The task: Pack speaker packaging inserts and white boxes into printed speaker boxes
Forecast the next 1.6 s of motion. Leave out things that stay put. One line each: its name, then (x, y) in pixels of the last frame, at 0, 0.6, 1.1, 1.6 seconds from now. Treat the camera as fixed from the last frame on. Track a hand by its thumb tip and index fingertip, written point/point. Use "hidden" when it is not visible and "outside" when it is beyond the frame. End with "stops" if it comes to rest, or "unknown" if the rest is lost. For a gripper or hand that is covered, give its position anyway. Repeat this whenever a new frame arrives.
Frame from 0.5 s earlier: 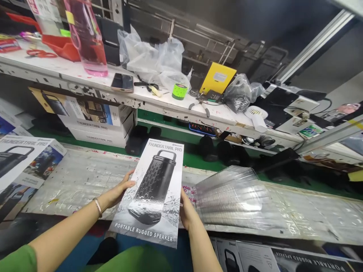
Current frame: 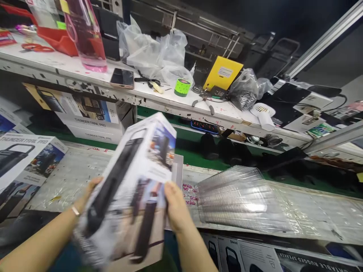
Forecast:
printed speaker box lid: (129, 195) (68, 212) hidden hidden
white inner box: (176, 178) (179, 192) (169, 187) (157, 187)
right hand: (165, 181)/(158, 185) (197, 204)/(194, 189) (187, 213)/(179, 195) (204, 218)/(199, 213)

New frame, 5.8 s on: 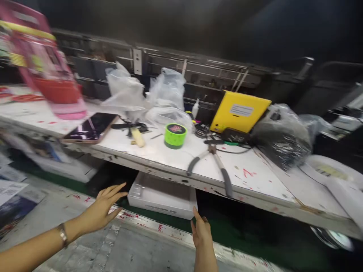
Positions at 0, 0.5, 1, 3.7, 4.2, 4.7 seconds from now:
white inner box: (163, 196) (118, 183) stops

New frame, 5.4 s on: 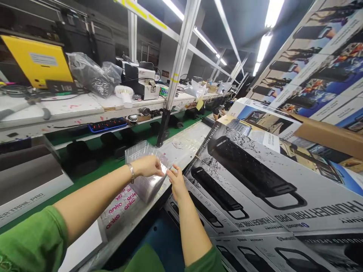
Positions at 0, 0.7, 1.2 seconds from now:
clear plastic insert: (149, 166) (149, 175) (148, 168)
left hand: (165, 174)/(159, 174) (165, 158)/(158, 162) unknown

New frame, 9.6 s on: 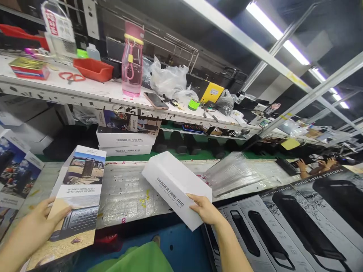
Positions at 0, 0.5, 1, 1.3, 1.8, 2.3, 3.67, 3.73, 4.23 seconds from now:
white inner box: (176, 187) (162, 187) (162, 197) (162, 197) (162, 197) (162, 197) (162, 197) (162, 197) hidden
clear plastic insert: hidden hidden (252, 177) (253, 177) (274, 176) (181, 184) hidden hidden hidden
right hand: (190, 205)/(182, 194) (208, 197)/(204, 190) (277, 190)/(276, 192) (274, 191)/(272, 191) (268, 190)/(277, 177) (189, 185)/(186, 185) (188, 149)/(196, 147) (187, 150)/(194, 148) (196, 151)/(200, 149)

